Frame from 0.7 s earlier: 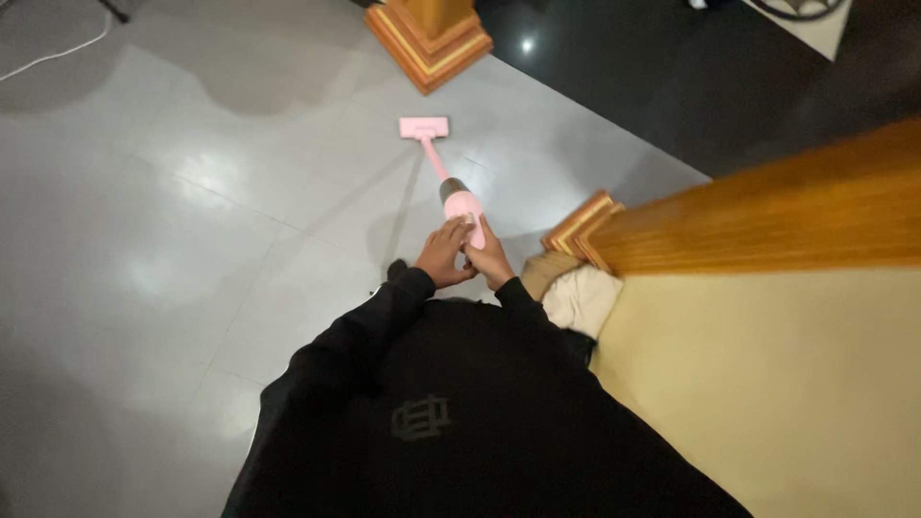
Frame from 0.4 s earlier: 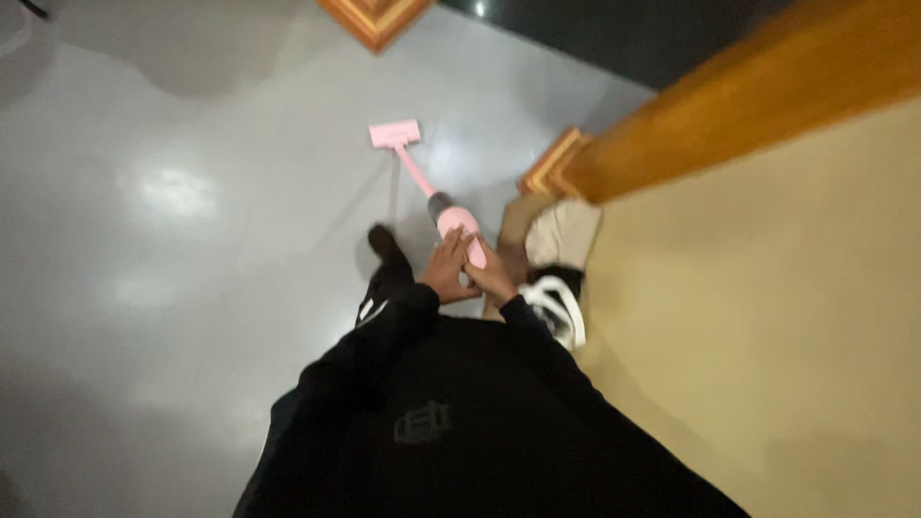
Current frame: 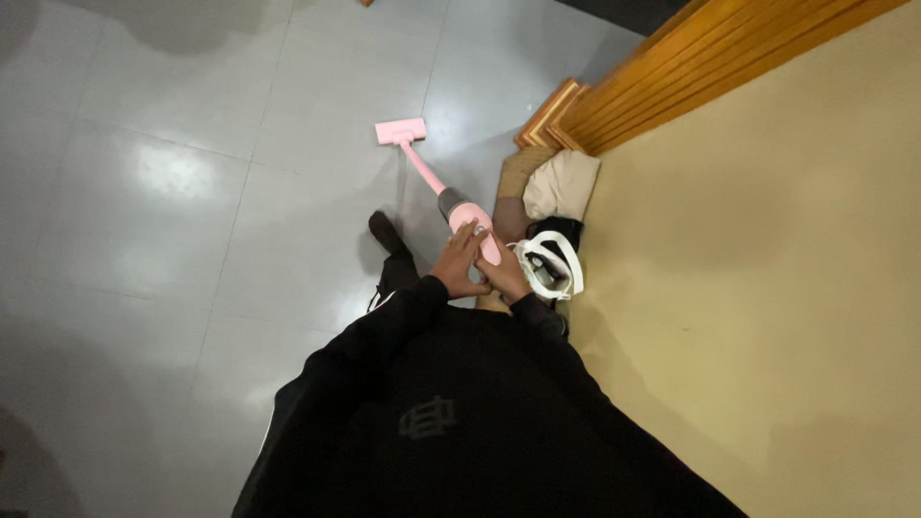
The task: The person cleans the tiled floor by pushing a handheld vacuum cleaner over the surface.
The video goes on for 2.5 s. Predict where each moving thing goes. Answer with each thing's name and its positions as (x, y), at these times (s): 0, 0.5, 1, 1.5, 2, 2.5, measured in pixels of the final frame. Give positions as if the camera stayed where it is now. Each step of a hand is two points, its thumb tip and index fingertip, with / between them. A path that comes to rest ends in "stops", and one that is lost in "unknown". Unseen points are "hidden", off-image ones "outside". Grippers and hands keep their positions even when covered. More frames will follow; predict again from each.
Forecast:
pink stick vacuum cleaner: (453, 204) (453, 215) (432, 158) (409, 99) (413, 85) (405, 86)
left hand: (489, 287)/(487, 229) (485, 299)/(484, 240) (459, 244)/(460, 185) (420, 188)/(430, 130) (426, 174)/(436, 114) (416, 173)/(428, 113)
right hand: (474, 254)/(480, 231) (469, 265)/(473, 246) (443, 211)/(455, 192) (410, 144)/(422, 135) (422, 132)/(424, 130) (410, 132)/(417, 127)

